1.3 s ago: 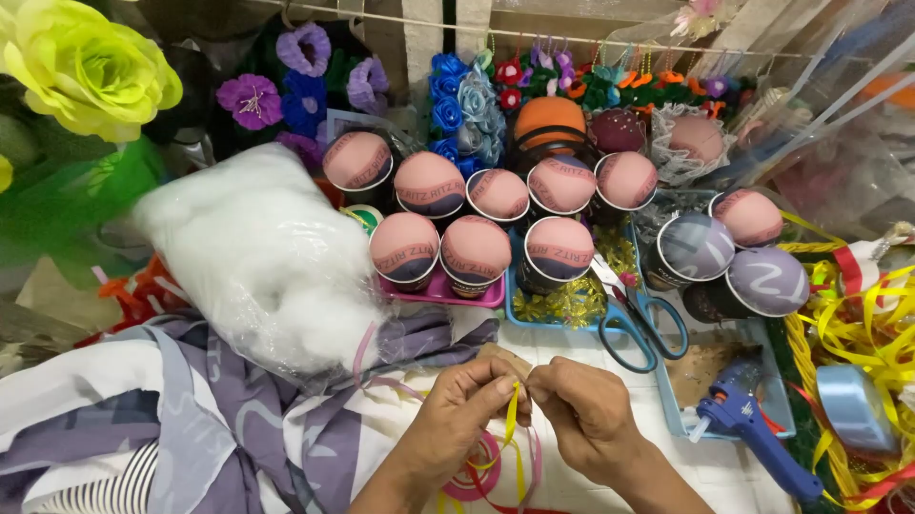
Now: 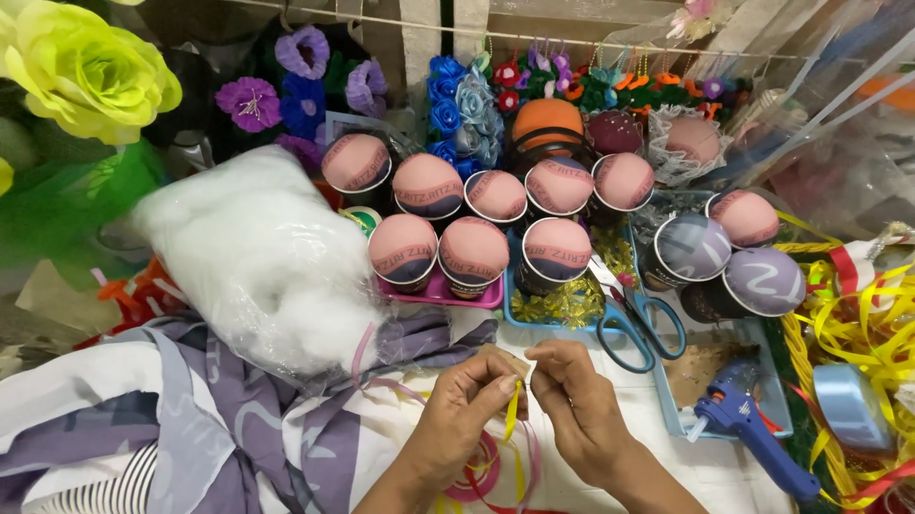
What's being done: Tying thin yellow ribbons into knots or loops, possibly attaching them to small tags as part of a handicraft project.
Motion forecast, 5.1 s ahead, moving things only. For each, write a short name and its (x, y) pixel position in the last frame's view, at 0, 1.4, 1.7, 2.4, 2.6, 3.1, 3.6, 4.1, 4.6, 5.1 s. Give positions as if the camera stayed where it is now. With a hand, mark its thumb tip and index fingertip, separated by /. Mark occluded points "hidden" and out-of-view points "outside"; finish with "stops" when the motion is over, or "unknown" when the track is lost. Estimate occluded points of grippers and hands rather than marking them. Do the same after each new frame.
thin yellow ribbon: (512, 410) (462, 393) (460, 397) (449, 406) (439, 393) (420, 387) (433, 393) (500, 422) (487, 409) (484, 404)
thin white thread: hidden hidden hidden hidden (481, 399) (476, 360) (483, 366) (495, 378) (507, 390) (506, 391)
left hand: (515, 378)/(515, 401) (462, 354)/(463, 366) (462, 356)/(458, 368) (450, 366)/(453, 382) (436, 348)/(438, 358) (410, 337)/(414, 351) (428, 345)/(433, 355) (505, 384)/(491, 404) (492, 376)/(485, 394) (486, 370)/(488, 384)

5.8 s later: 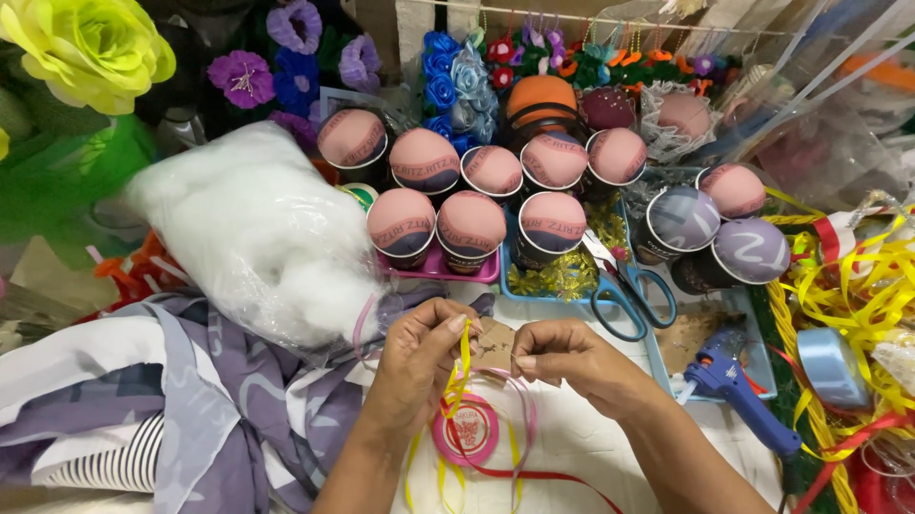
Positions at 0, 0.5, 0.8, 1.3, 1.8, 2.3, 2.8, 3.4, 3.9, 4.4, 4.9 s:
thin yellow ribbon: (463, 363) (451, 356) (449, 353) (445, 350) (440, 348) (432, 343) (441, 339) (460, 332) (499, 364) (479, 355) (474, 357)
thin white thread: (495, 343) (486, 335) (484, 335) (483, 333) (480, 333) (486, 318) (511, 295) (497, 306) hidden hidden hidden
left hand: (467, 320)/(471, 332) (447, 311)/(452, 318) (442, 309)/(445, 317) (436, 306)/(441, 312) (427, 302)/(430, 309) (412, 295)/(420, 297) (418, 293)/(431, 302) (440, 303)/(450, 311) (499, 334)/(506, 353) (478, 324)/(488, 333) (475, 325)/(483, 338)
right hand: (523, 367)/(526, 375) (525, 367)/(530, 375) (529, 368)/(534, 376) (529, 370)/(535, 380) (533, 367)/(541, 379) (560, 332)/(568, 344) (582, 290)/(587, 298) (521, 320)/(525, 333) (526, 321)/(528, 339) (529, 325)/(516, 347) (546, 307)/(535, 351)

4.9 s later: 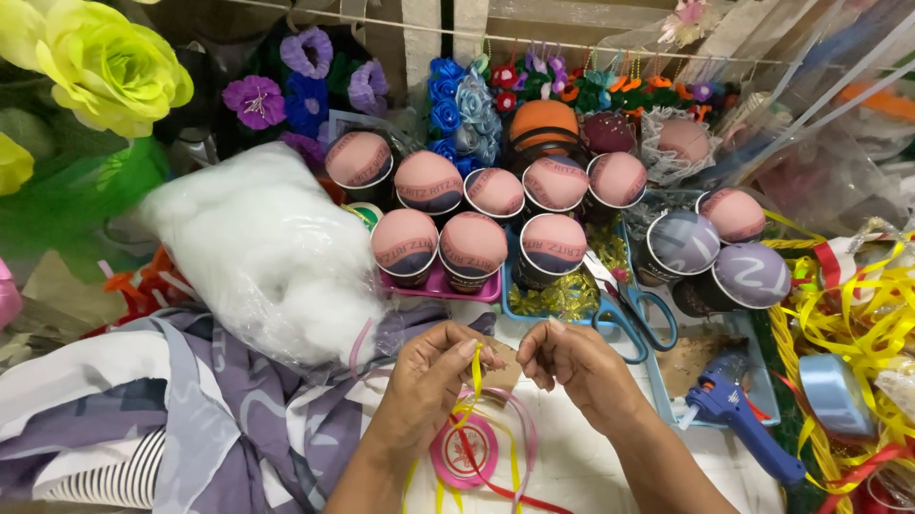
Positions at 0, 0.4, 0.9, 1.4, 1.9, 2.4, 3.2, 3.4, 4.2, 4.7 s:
thin yellow ribbon: (476, 377) (469, 378) (475, 388) (473, 385) (476, 387) (482, 385) (472, 379) (473, 378) (458, 375) (458, 374)
thin white thread: hidden hidden hidden hidden (503, 363) hidden hidden hidden hidden (494, 346)
left hand: (477, 345)/(485, 358) (469, 343)/(476, 353) (479, 355)/(477, 375) (478, 354)/(484, 375) (480, 353)/(486, 372) (489, 356)/(487, 373) (474, 342)/(479, 358) (475, 342)/(479, 357) (455, 331)/(457, 343) (455, 330)/(456, 343)
right hand: (548, 327)/(537, 372) (563, 319)/(565, 313) (541, 340)/(528, 323) (523, 364)/(502, 376) (521, 375)/(526, 388) (540, 344)/(534, 352) (497, 379)/(519, 394) (494, 387)/(510, 402) (511, 367)/(515, 390) (521, 356)/(531, 375)

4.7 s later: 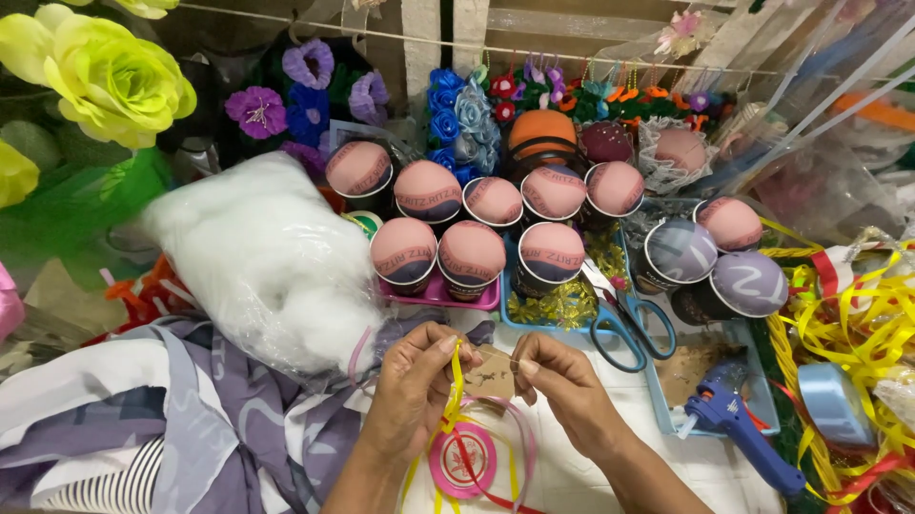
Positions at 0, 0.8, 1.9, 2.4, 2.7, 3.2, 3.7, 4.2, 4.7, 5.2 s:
thin yellow ribbon: (457, 383) (461, 382) (461, 384) (456, 384) (453, 382) (431, 376) (420, 376) (464, 388) (479, 396) (459, 382)
thin white thread: (493, 354) (496, 354) (498, 354) (486, 356) (483, 359) (478, 348) (483, 339) (494, 340) (505, 342) (517, 343)
left hand: (454, 339)/(456, 351) (460, 341)/(463, 355) (459, 342)/(462, 355) (455, 342)/(458, 355) (451, 341)/(455, 352) (420, 332)/(422, 344) (407, 329)/(407, 342) (463, 351)/(468, 367) (478, 360)/(484, 378) (453, 344)/(461, 357)
right hand: (520, 365)/(530, 383) (520, 367)/(538, 372) (528, 356)/(537, 372) (514, 368)/(497, 355) (510, 372)/(501, 379) (523, 361)/(516, 371) (545, 346)/(533, 347) (524, 370)/(511, 319) (504, 373)/(498, 375) (550, 348)/(544, 361)

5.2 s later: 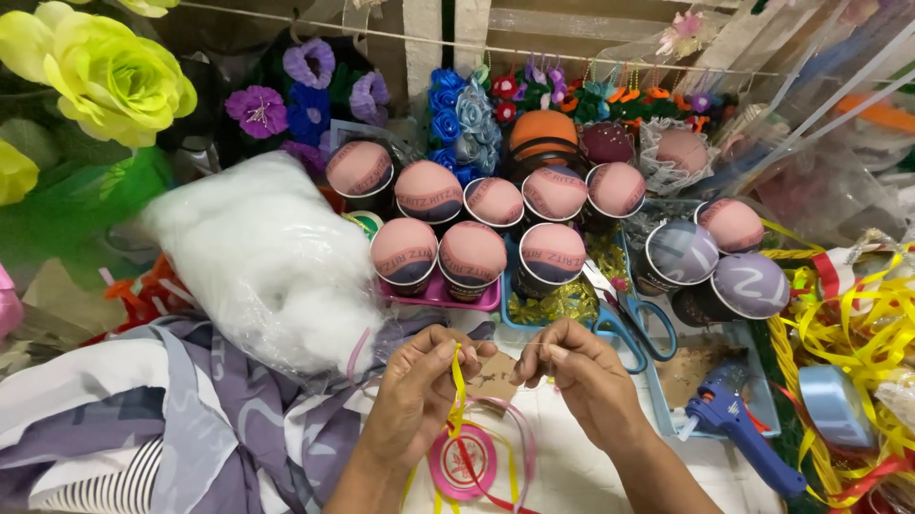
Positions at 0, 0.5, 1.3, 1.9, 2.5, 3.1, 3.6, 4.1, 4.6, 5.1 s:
left hand: (453, 345)/(461, 357) (442, 338)/(445, 351) (453, 344)/(461, 357) (459, 347)/(465, 362) (459, 348)/(468, 361) (461, 352)/(474, 367) (473, 356)/(481, 371) stops
right hand: (551, 349)/(545, 362) (570, 336)/(567, 348) (596, 325)/(602, 290) (538, 348)/(522, 340) (533, 344)/(518, 341) (544, 344)/(530, 318) (520, 353)/(504, 345) (522, 350)/(505, 344) (536, 338)/(523, 333) (592, 311)/(584, 295)

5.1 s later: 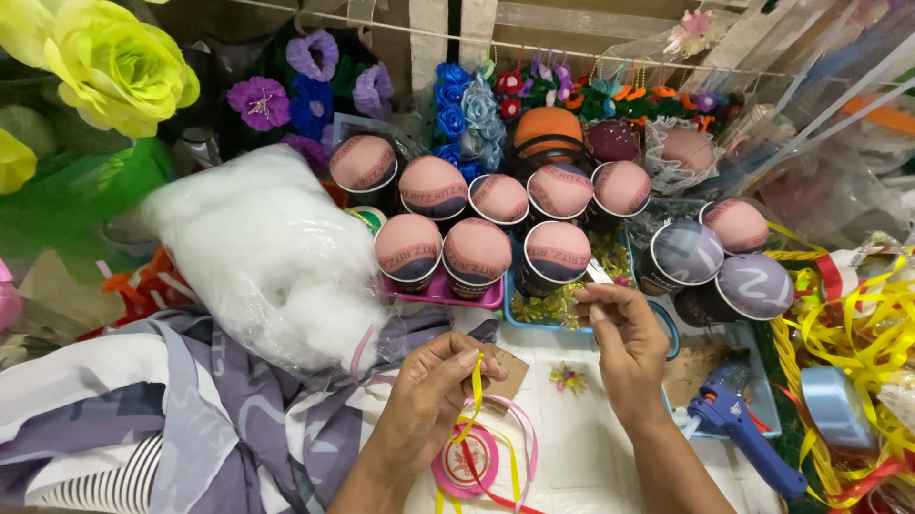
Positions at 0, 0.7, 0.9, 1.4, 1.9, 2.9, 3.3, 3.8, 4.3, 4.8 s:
thin yellow ribbon: (476, 388) (476, 384) (475, 382) (484, 383) (485, 386) (468, 399) (433, 377) (427, 372) (467, 381) (491, 406)
thin white thread: hidden hidden hidden (507, 349) (520, 355) (495, 346) (487, 343) (488, 334) (511, 344) hidden
left hand: (475, 354)/(483, 369) (474, 352)/(480, 367) (472, 350)/(486, 361) (481, 354)/(488, 366) (480, 360)/(491, 366) (465, 367)/(468, 381) (416, 335)/(416, 336) (405, 326)/(407, 327) (463, 345)/(465, 355) (490, 369)/(488, 369)
right hand: (596, 310)/(588, 294) (577, 332)/(565, 321) (538, 356)/(522, 346) (527, 362)/(513, 347) (532, 360)/(519, 343) (504, 378)/(477, 350) (534, 355)/(523, 373) (545, 347)/(535, 366) (557, 342)/(545, 357) (556, 343)/(546, 361)

